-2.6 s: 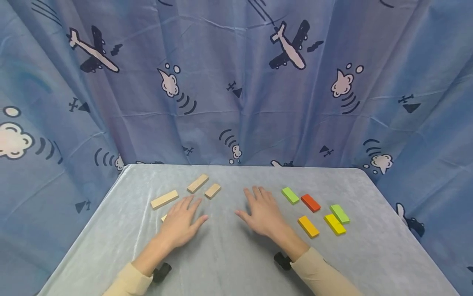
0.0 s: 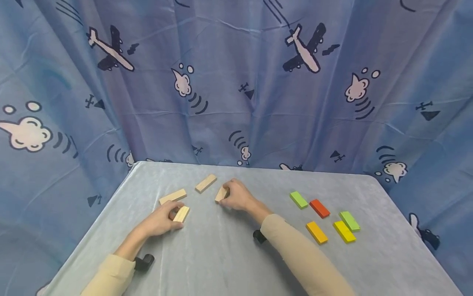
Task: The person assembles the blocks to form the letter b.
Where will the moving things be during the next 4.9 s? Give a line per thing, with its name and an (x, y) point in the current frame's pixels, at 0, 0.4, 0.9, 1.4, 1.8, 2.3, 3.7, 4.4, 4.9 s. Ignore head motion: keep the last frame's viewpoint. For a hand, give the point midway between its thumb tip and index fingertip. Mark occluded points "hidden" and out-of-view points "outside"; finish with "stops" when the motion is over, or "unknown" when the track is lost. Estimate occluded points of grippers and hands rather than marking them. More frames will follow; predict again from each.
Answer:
short pale wooden block: (181, 215) (181, 216) (182, 215) (182, 215) (182, 215) (182, 215) (204, 217) (230, 228) (243, 237)
short tan wooden block: (221, 195) (226, 198) (234, 203) (244, 211) (250, 217) stops
left hand: (192, 213) (192, 214) (193, 214) (193, 215) (193, 214) (193, 215) (214, 219) (240, 229) (252, 240)
right hand: (230, 194) (234, 198) (242, 203) (252, 212) (258, 216) stops

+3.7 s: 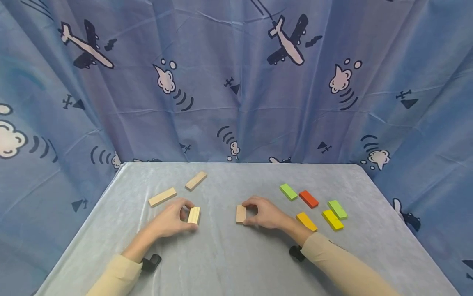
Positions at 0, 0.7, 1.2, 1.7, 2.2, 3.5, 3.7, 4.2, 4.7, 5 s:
short pale wooden block: (194, 215) (220, 224) (234, 233) (239, 240) (238, 241) stops
short tan wooden block: (241, 214) (241, 214) (241, 215) (241, 214) (240, 218) (238, 223) stops
left hand: (204, 217) (231, 225) (243, 235) (249, 244) (246, 244) (245, 246) (245, 244) (227, 209) (211, 183) (207, 179)
right hand: (250, 214) (250, 213) (250, 213) (250, 213) (249, 218) (247, 226) (247, 226) (248, 229) stops

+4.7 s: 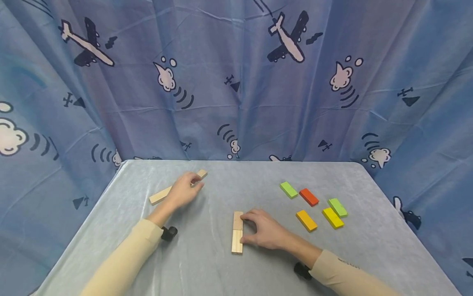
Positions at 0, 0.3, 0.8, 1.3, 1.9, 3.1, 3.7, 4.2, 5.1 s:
long tan wooden block: (197, 178) (197, 177) (197, 179) (197, 179) (198, 178) (216, 186) (232, 195) (237, 200) (237, 200)
left hand: (211, 181) (207, 177) (204, 179) (206, 178) (209, 176) (227, 186) (243, 193) (248, 197) (244, 193)

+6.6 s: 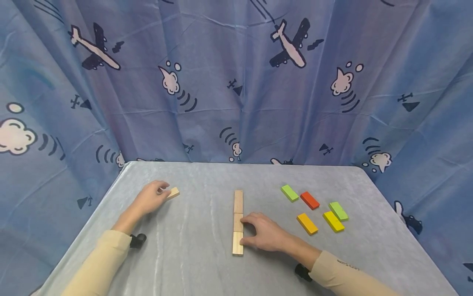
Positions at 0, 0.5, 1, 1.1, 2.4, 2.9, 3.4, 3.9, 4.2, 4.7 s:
long light wooden block: (168, 194) (168, 196) (171, 196) (171, 196) (202, 188) (217, 185) (227, 179) (234, 177) (236, 178) (239, 180)
left hand: (178, 187) (176, 192) (181, 195) (181, 195) (212, 187) (228, 185) (238, 179) (244, 176) (246, 177) (249, 180)

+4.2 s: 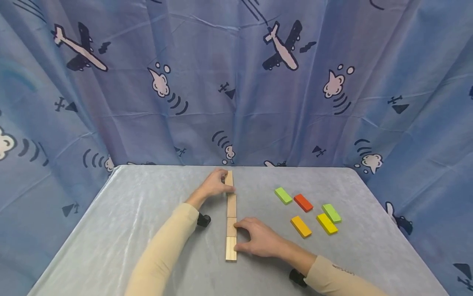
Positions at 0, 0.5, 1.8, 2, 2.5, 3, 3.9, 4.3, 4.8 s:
orange block: (301, 227) (301, 227) (301, 227) (301, 227) (301, 227) (301, 227) (300, 226) (299, 225) (291, 222)
left hand: (239, 180) (242, 183) (241, 183) (241, 183) (238, 191) (237, 205) (237, 230) stops
right hand: (242, 236) (241, 237) (239, 242) (242, 240) (264, 228) (290, 218) (306, 221) (305, 223) (296, 220)

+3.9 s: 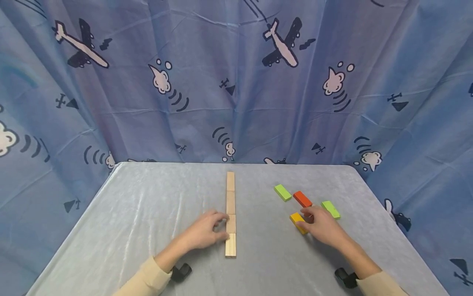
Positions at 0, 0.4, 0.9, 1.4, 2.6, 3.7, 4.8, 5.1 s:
orange block: (299, 223) (299, 222) (290, 218) (278, 210) (249, 202) (244, 202) stops
right hand: (305, 218) (304, 220) (296, 217) (283, 208) (254, 201) (250, 201) (296, 216) (310, 217)

